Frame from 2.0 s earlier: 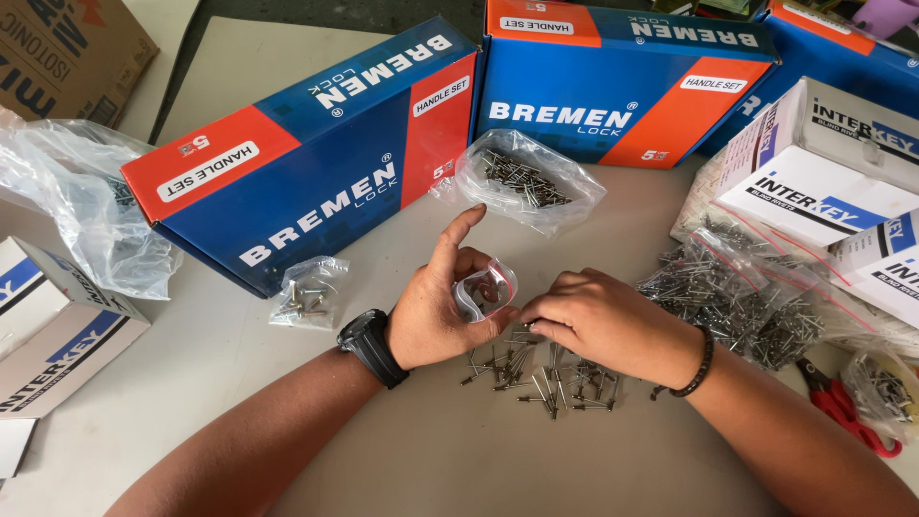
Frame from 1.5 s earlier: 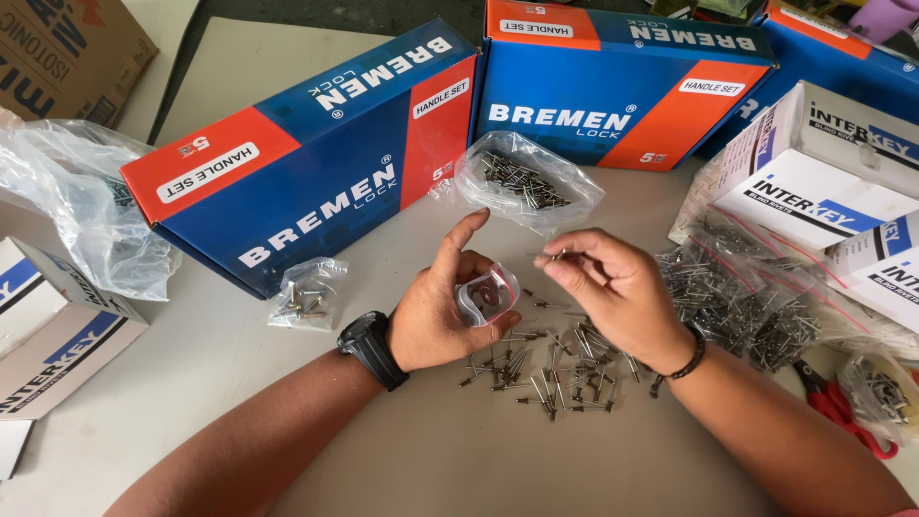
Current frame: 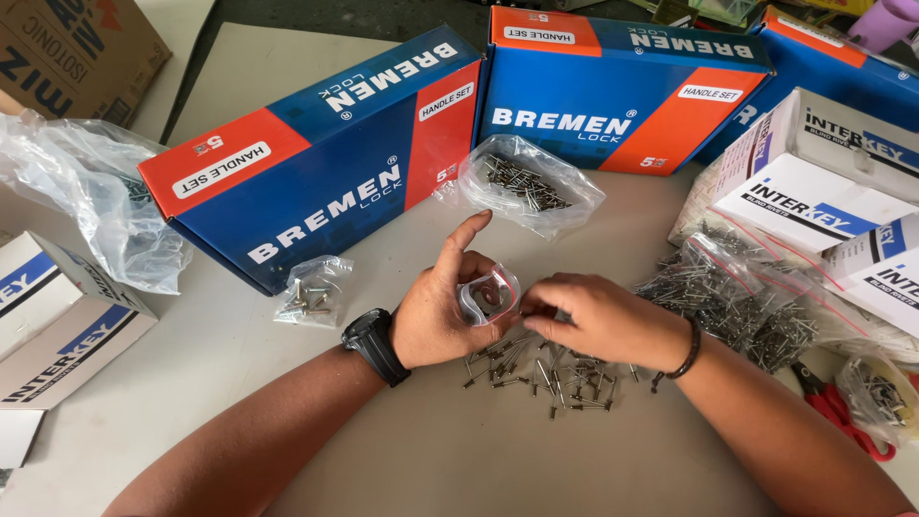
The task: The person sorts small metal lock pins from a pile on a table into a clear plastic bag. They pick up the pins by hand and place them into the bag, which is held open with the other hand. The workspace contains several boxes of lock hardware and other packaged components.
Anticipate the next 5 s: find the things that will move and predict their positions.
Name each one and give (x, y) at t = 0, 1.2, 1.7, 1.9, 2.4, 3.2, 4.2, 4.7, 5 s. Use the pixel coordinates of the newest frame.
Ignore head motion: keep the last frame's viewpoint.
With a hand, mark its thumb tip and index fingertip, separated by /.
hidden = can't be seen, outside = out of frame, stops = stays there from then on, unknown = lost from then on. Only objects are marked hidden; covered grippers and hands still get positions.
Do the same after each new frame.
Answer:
small clear zip bag with red seal: (488, 296) (484, 292) (484, 292) (484, 292) (491, 305) (502, 318) stops
small metal lock pin: hidden hidden (517, 335) (537, 316) (510, 301) hidden hidden hidden hidden
left hand: (511, 320)/(483, 212) (510, 312)/(476, 210) (512, 314)/(476, 209) (512, 313)/(477, 209) (516, 328)/(491, 221) (524, 342)/(510, 237) (520, 343)/(514, 238) stops
right hand: (525, 318)/(524, 318) (503, 389)/(498, 335) (531, 335)/(523, 330) (543, 317)/(534, 319) (528, 302)/(508, 281) (596, 390)/(597, 377) (607, 360)/(603, 353) (553, 324)/(538, 312) (581, 315)/(566, 289)

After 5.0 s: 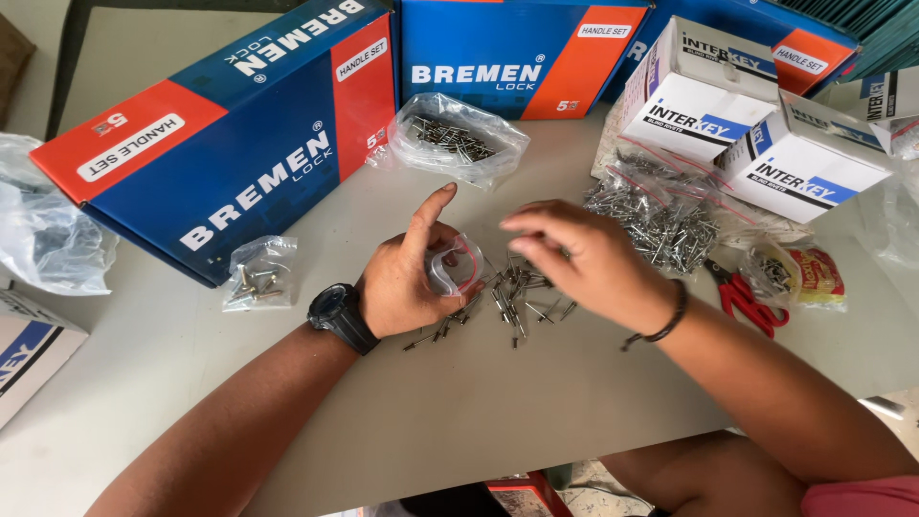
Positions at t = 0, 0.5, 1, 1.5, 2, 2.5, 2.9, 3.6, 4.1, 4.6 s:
small metal lock pin: hidden hidden hidden hidden hidden hidden hidden hidden (507, 300) (512, 234)
right hand: (522, 243)/(504, 223) (520, 292)/(520, 282) (530, 264)/(528, 259) (476, 264)/(473, 256) (547, 303)/(548, 262) (551, 274)/(538, 269) (544, 258)/(540, 252) (525, 270)/(526, 247) (521, 305)/(521, 298) (517, 237)/(515, 223)

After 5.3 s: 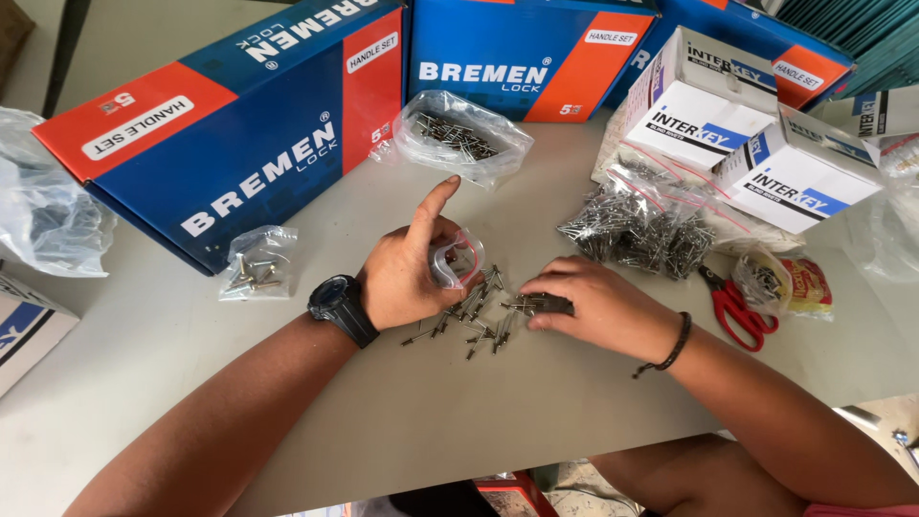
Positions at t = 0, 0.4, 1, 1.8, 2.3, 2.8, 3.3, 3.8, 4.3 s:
right hand: (527, 325)/(524, 293) (527, 288)/(522, 280) (538, 276)/(534, 268) (546, 281)/(552, 278) (546, 268)/(540, 264) (527, 235)/(507, 219) (559, 297)/(535, 273) (572, 313)/(571, 310) (582, 297)/(566, 275)

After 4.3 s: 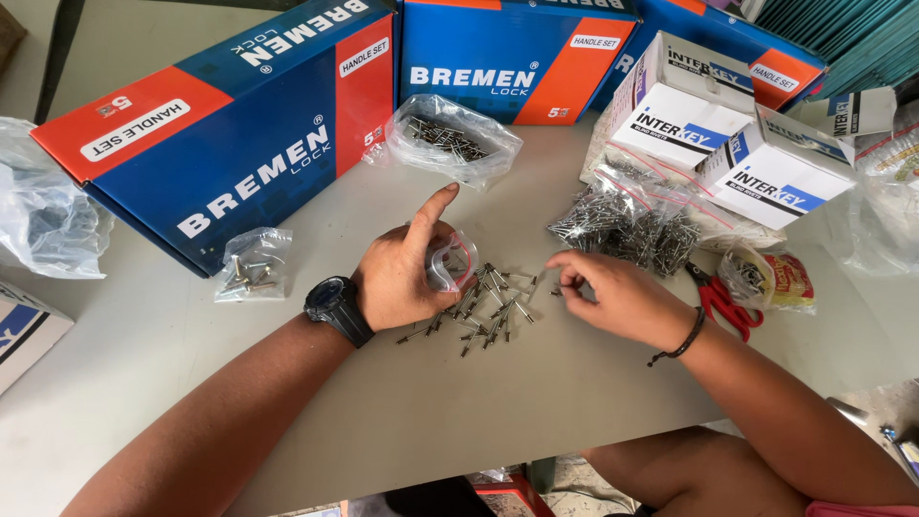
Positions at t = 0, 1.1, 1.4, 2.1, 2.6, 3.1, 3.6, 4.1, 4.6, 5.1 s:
small metal lock pin: hidden hidden hidden hidden hidden (492, 283) (483, 240) hidden hidden hidden
left hand: (467, 286)/(450, 187) (468, 287)/(450, 184) (467, 286)/(451, 186) (468, 288)/(447, 187) (466, 268)/(451, 267) (480, 308)/(449, 291) (477, 280)/(461, 271) (473, 275)/(458, 270) (483, 288)/(474, 282) (471, 279)/(453, 286)
right hand: (572, 294)/(556, 272) (563, 300)/(561, 293) (534, 290)/(532, 281) (475, 254)/(466, 244) (491, 304)/(493, 267) (501, 283)/(506, 281) (499, 239)/(493, 230) (482, 250)/(472, 239) (505, 307)/(505, 293) (511, 282)/(513, 285)

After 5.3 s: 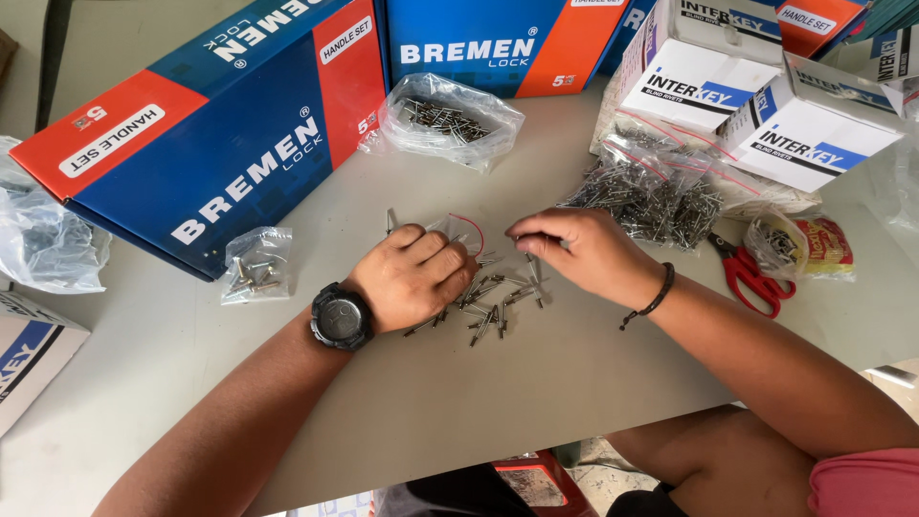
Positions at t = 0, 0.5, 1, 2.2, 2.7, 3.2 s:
left hand: (474, 263)/(460, 269) (473, 251)/(463, 257) (460, 254)/(463, 251) (464, 257)/(465, 249) (458, 256)/(467, 244) (453, 247)/(458, 241)
right hand: (523, 238)/(514, 237) (492, 212)/(480, 197) (513, 304)/(506, 280) (531, 267)/(530, 268) (476, 209)/(459, 181) (505, 289)/(501, 271)

